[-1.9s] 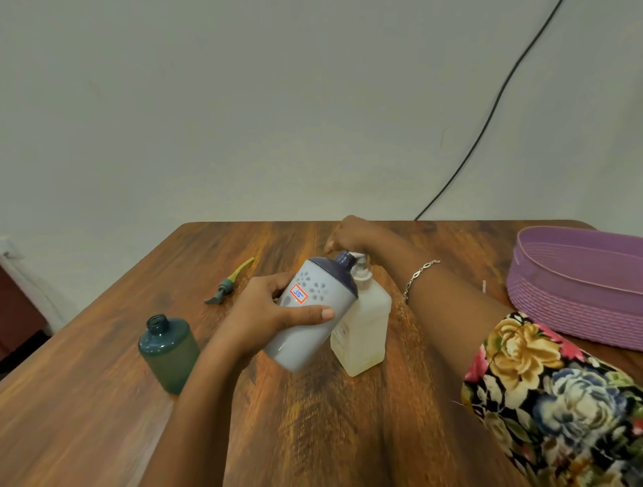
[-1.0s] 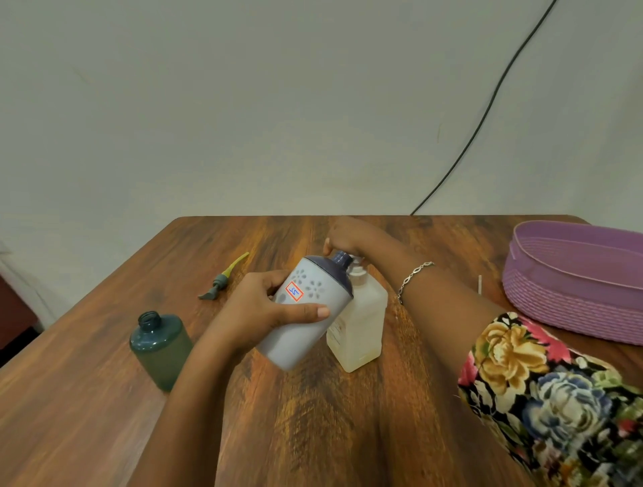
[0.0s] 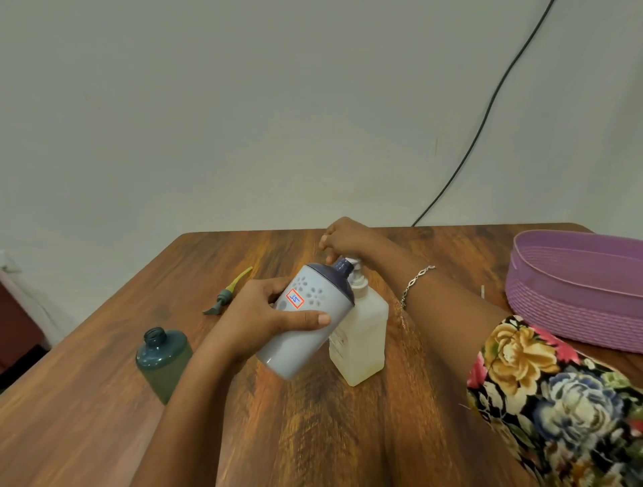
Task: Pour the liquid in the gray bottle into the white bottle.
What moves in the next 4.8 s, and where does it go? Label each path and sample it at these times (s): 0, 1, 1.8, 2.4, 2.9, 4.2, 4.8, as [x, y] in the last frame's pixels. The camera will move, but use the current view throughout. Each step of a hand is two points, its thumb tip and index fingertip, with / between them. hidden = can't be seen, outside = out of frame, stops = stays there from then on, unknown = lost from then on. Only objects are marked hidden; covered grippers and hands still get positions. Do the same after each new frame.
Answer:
left hand: [333, 321]/[320, 302] [329, 329]/[315, 311] [345, 327]/[318, 301] [342, 327]/[319, 304] [333, 328]/[321, 308] [345, 331]/[323, 310] [349, 332]/[321, 311]
right hand: [328, 244]/[327, 249] [335, 260]/[331, 269] [332, 252]/[340, 262] [334, 249]/[337, 255] [332, 258]/[333, 263] stops

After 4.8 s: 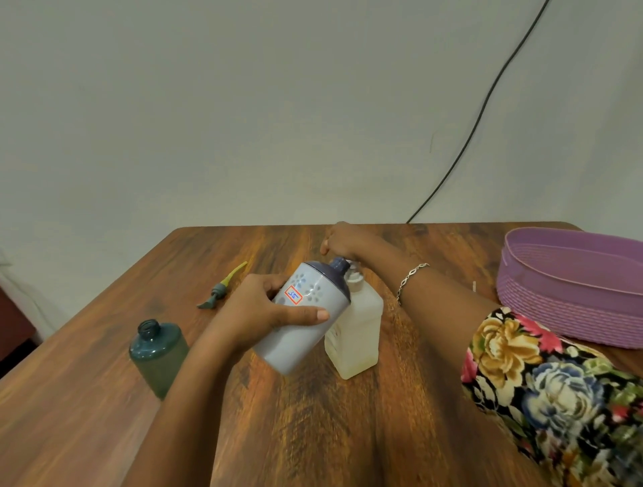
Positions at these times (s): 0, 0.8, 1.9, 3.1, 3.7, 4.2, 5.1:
left hand: [342, 321]/[315, 301] [339, 307]/[316, 291] [326, 318]/[319, 301] [331, 321]/[317, 306] stops
right hand: [330, 247]/[327, 252] [335, 232]/[328, 237] [331, 244]/[320, 244] [339, 235]/[334, 235] [338, 238]/[337, 241] [327, 222]/[335, 262] [339, 240]/[332, 252]

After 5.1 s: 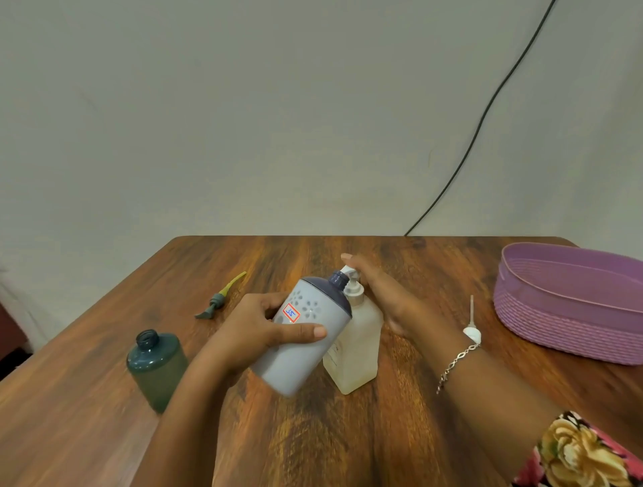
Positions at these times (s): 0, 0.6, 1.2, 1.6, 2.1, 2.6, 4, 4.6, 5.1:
gray bottle with dark top: [302, 333] [312, 335] [316, 336] [313, 333] [316, 333] [314, 337] [319, 341] stops
right hand: [341, 259]/[334, 270] [338, 263]/[330, 283] [339, 262]/[331, 287] [338, 257]/[326, 291] [344, 253]/[335, 293] stops

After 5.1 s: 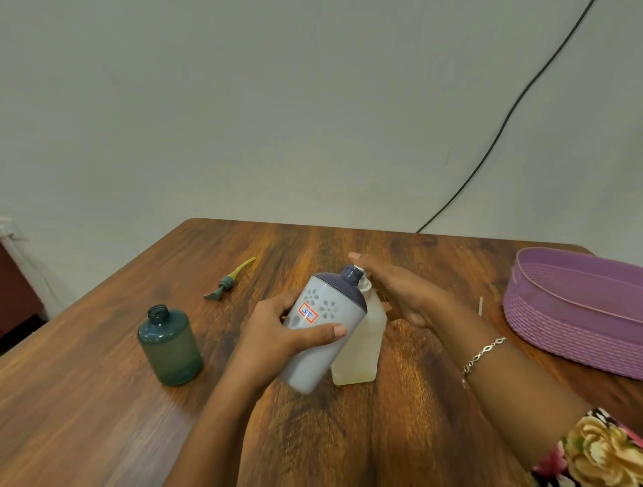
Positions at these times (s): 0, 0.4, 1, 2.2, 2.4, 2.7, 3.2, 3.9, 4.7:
gray bottle with dark top: [323, 330] [321, 327] [318, 324] [317, 329] [318, 326] [314, 331] [309, 331] [312, 327] [315, 331]
right hand: [347, 256]/[339, 281] [346, 252]/[337, 280] [343, 254]/[337, 280] [344, 248]/[338, 280] [341, 211]/[352, 256] [331, 259]/[341, 267] [315, 240]/[337, 264] [302, 251]/[324, 278] [319, 262]/[320, 270]

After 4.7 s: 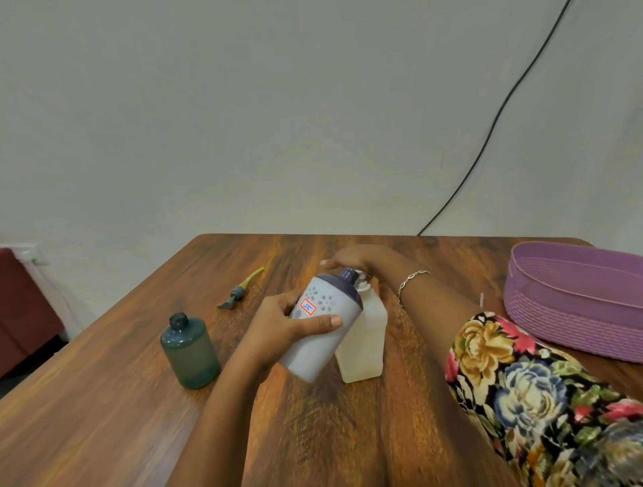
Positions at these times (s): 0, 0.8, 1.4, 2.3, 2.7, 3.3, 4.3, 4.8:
left hand: [338, 321]/[326, 307] [338, 321]/[327, 309] [337, 324]/[323, 313] [347, 325]/[324, 314] [340, 319]/[324, 310] [333, 317]/[323, 309] [339, 322]/[317, 316] [340, 328]/[321, 320]
right hand: [323, 264]/[325, 272] [313, 256]/[331, 272] [317, 261]/[329, 268] [312, 252]/[330, 261] [311, 240]/[327, 257] [309, 239]/[325, 262] [313, 242]/[330, 265] [317, 242]/[332, 264]

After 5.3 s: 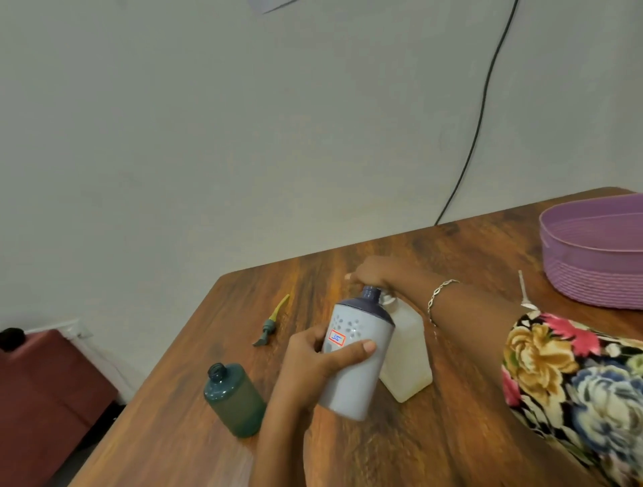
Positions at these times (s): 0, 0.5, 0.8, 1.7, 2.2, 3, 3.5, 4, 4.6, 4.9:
left hand: [383, 348]/[359, 344] [375, 342]/[362, 336] stops
right hand: [342, 274]/[361, 286] [347, 261]/[358, 273] [340, 256]/[355, 272] [360, 277]/[361, 287] [347, 272]/[362, 285] [360, 275]/[364, 284] [370, 279]/[371, 291] [346, 261]/[361, 273] [341, 255]/[359, 260] [339, 257]/[358, 268]

